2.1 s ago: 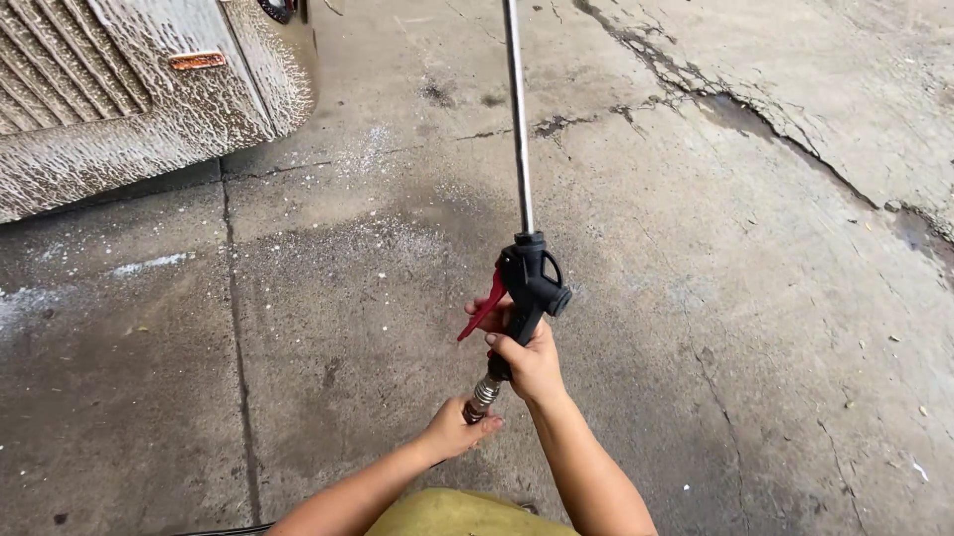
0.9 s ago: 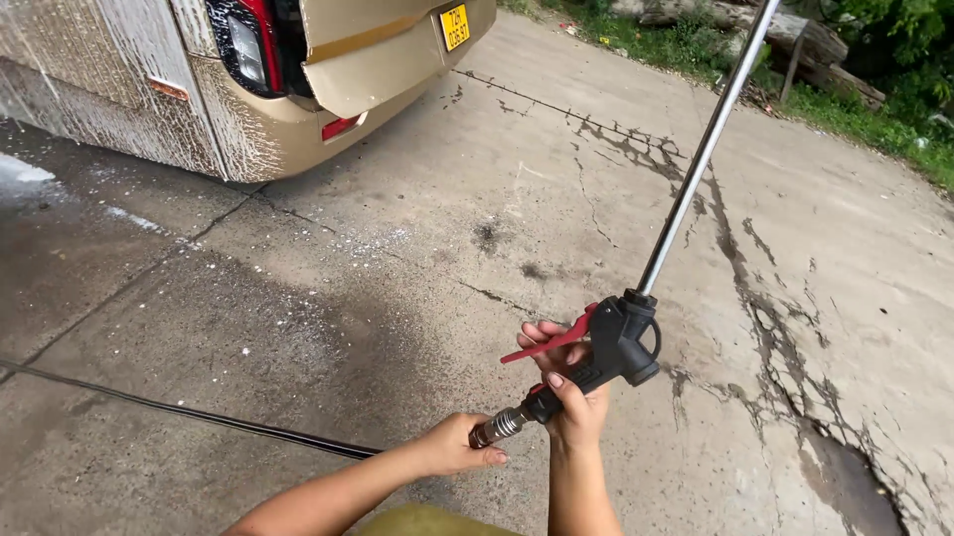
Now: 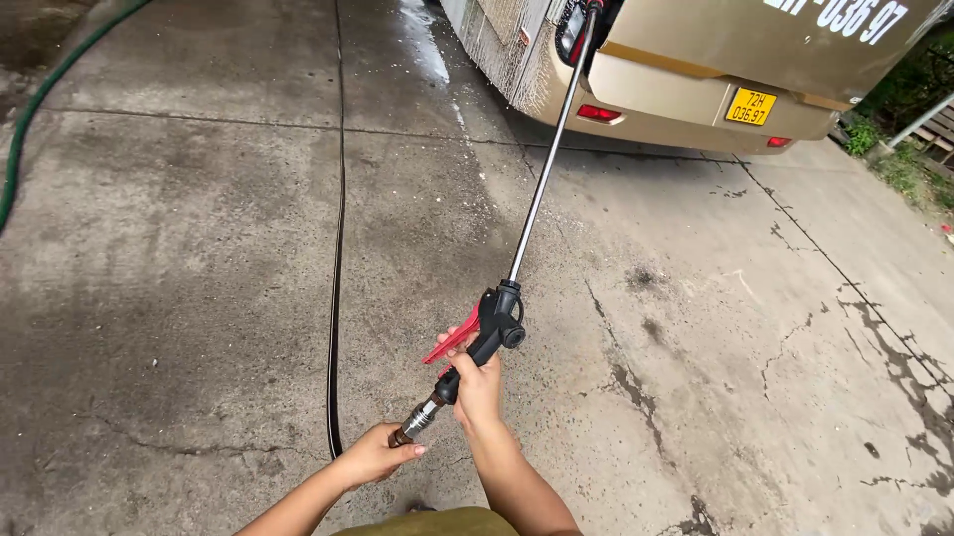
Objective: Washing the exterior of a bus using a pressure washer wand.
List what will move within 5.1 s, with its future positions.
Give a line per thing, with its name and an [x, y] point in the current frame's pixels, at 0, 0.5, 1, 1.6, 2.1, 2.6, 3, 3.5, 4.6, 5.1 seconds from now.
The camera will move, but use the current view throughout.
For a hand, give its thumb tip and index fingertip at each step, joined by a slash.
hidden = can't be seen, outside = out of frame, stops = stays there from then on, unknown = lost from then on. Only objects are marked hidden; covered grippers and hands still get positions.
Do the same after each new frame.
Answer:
pressure washer wand with red trigger: [501, 310] [589, 484] outside outside hidden outside hidden hidden outside outside
black pressure hose: [338, 253] [380, 384] outside outside outside outside outside outside outside outside
left hand: [423, 446]/[408, 451] outside outside outside outside outside outside outside outside outside
right hand: [452, 354]/[464, 342] outside outside outside outside outside outside unknown

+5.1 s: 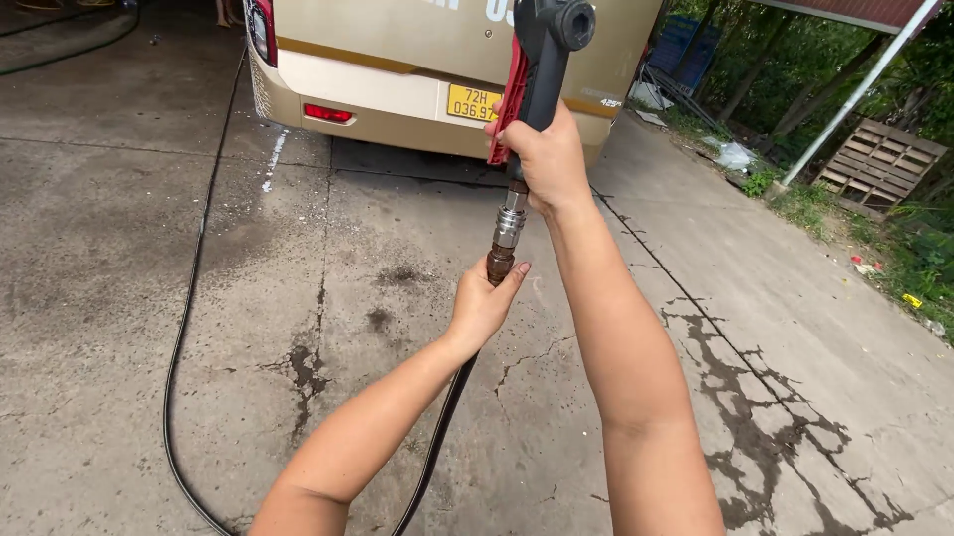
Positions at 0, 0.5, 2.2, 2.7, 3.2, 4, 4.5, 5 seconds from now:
pressure washer wand with red trigger: [549, 30] outside outside outside [705, 0] [727, 22] [647, 17] [595, 53]
black pressure hose: [174, 365] [296, 186] [573, 90] [604, 109] [630, 129] [650, 166] [558, 175] [560, 170]
left hand: [524, 264]/[512, 276] [529, 91]/[521, 103] [602, 1]/[595, 9] [652, 28]/[646, 35] [694, 55]/[687, 60] [706, 84]/[697, 89] [651, 74]/[642, 83] [625, 100]/[620, 110]
right hand: [505, 122]/[503, 95] outside outside unknown

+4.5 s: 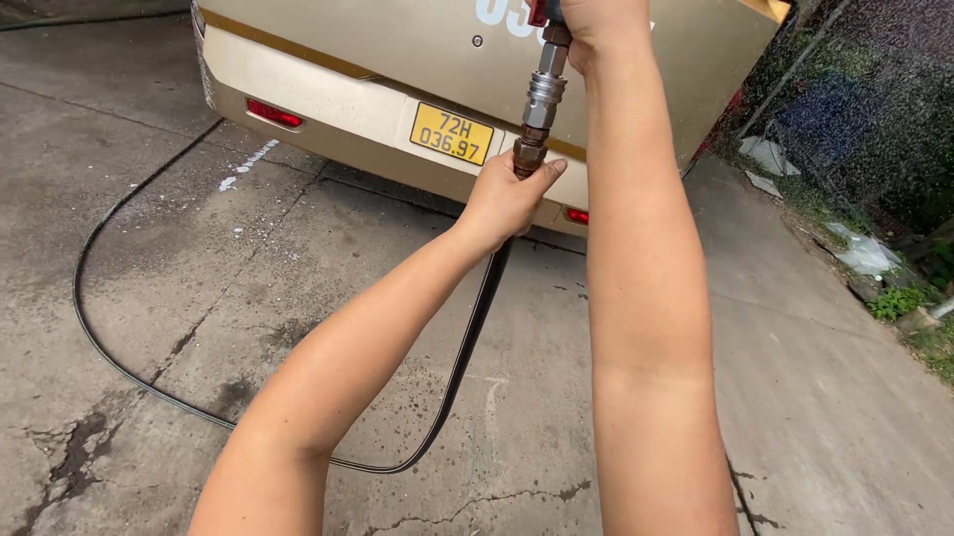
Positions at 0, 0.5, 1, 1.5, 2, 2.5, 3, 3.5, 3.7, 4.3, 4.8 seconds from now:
pressure washer wand with red trigger: [553, 18] [407, 88] [605, 328] outside outside outside outside outside outside [835, 222] [651, 177]
black pressure hose: [157, 390] [89, 401] [230, 480] outside outside outside outside outside [685, 499] [655, 452] [571, 396]
left hand: [563, 163]/[540, 179] [458, 216]/[446, 238] outside outside outside outside outside outside/[942, 519] [935, 472]/[901, 469] [786, 366]/[768, 375] [662, 316]/[646, 332]

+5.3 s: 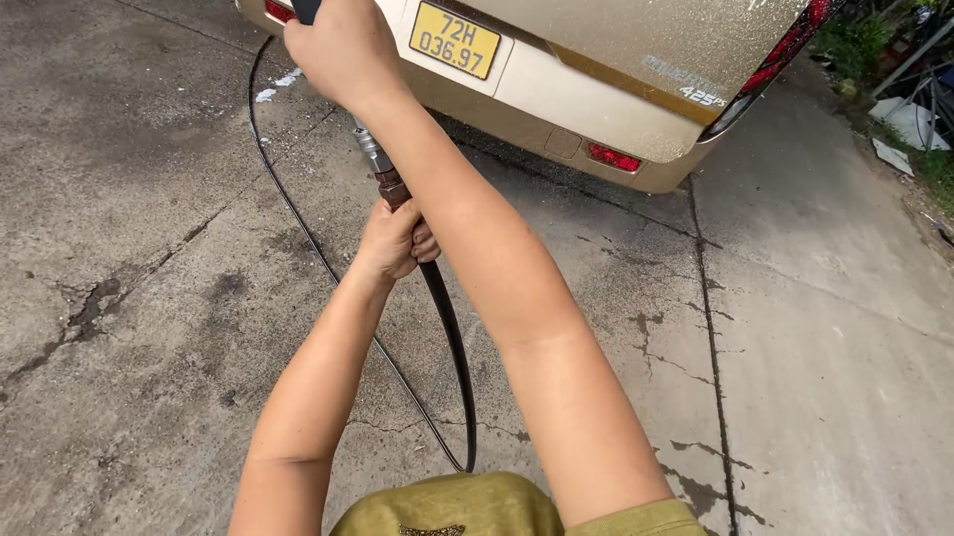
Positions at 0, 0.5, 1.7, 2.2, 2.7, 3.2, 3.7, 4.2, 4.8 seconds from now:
pressure washer wand with red trigger: [306, 9] [379, 34] [817, 271] [861, 462] [640, 312] [388, 266] [571, 333] [862, 401] [618, 352]
black pressure hose: [320, 256] [331, 280] [487, 432] [468, 399] [478, 428] outside [408, 335] [462, 343] [473, 371]
left hand: [426, 194]/[428, 210] [466, 244]/[458, 258] [707, 481]/[688, 488] outside [571, 494]/[547, 499] [395, 457]/[379, 477] [509, 461]/[492, 466] [714, 526]/[692, 521] [628, 511]/[614, 527]
right hand: [298, 28]/[317, 12] [376, 95]/[398, 43] [761, 375]/[777, 347] [786, 478]/[790, 437] [608, 382]/[596, 337] [368, 333]/[354, 321] [537, 365]/[535, 351] [798, 443]/[803, 403] [614, 412]/[603, 397]

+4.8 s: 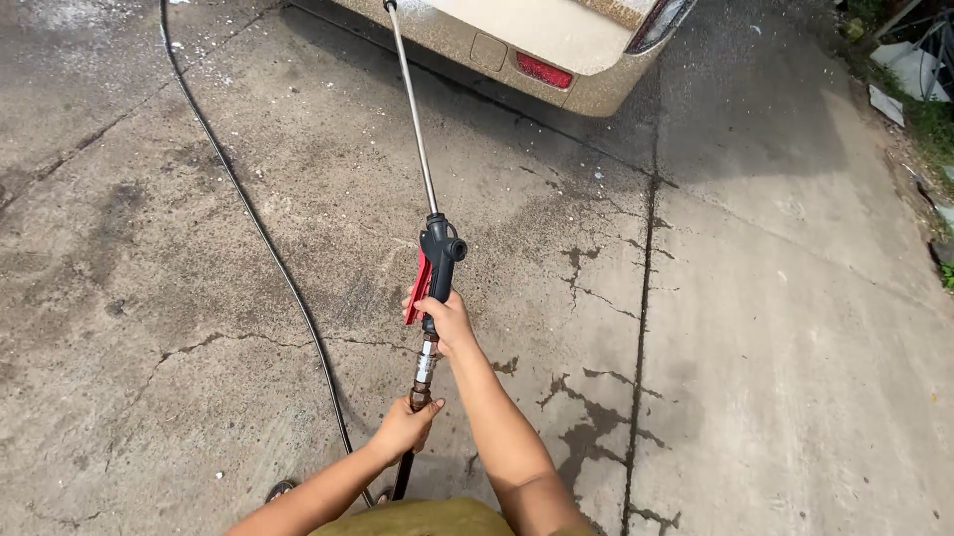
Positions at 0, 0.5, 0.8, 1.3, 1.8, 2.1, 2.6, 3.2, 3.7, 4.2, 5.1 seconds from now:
pressure washer wand with red trigger: [440, 244] [487, 272] [488, 328] [339, 335] [505, 385] [632, 422] [795, 418] [892, 321] outside [873, 275] [895, 227]
black pressure hose: [276, 256] [235, 258] [193, 279] [156, 273] [226, 280] [292, 330] [384, 379] [494, 325] [685, 348] [741, 308] [835, 281]
left hand: [440, 401]/[423, 415] [440, 440]/[414, 450] [424, 494]/[392, 501] [358, 513]/[337, 530] outside outside outside [764, 431]/[746, 428] [898, 417]/[877, 420] [901, 385]/[893, 397] [941, 306]/[944, 313]
right hand: [421, 301]/[415, 288] [435, 339]/[439, 315] [419, 403]/[431, 374] [288, 444]/[299, 400] [456, 483]/[466, 439] [586, 500]/[591, 468] [744, 487]/[759, 440] [866, 380]/[874, 331] outside [871, 315]/[858, 306] [926, 261]/[912, 253]

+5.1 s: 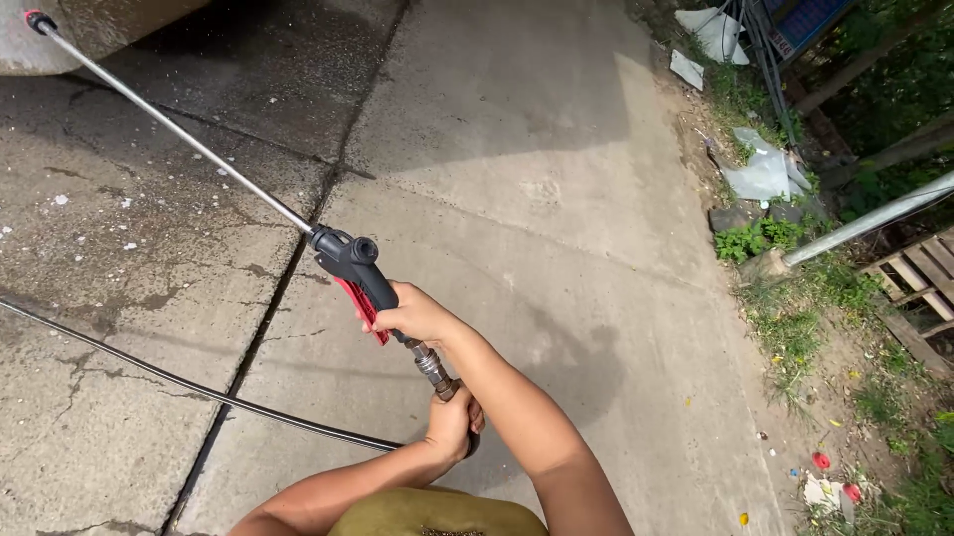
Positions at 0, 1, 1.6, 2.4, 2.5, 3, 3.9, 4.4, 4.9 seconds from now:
pressure washer wand with red trigger: [343, 253] [505, 76] [538, 27] outside outside outside outside outside outside
black pressure hose: [201, 389] [319, 179] [408, 86] [531, 53] [531, 51] [519, 19] outside outside outside
left hand: [473, 385]/[469, 401] [530, 190]/[521, 194] [560, 124]/[550, 127] [536, 38]/[531, 41] [535, 34]/[530, 38] [522, 5]/[517, 8] outside outside outside/[534, 3]
right hand: [377, 323]/[362, 307] [504, 115]/[497, 107] [538, 53]/[532, 49] outside outside outside outside outside outside

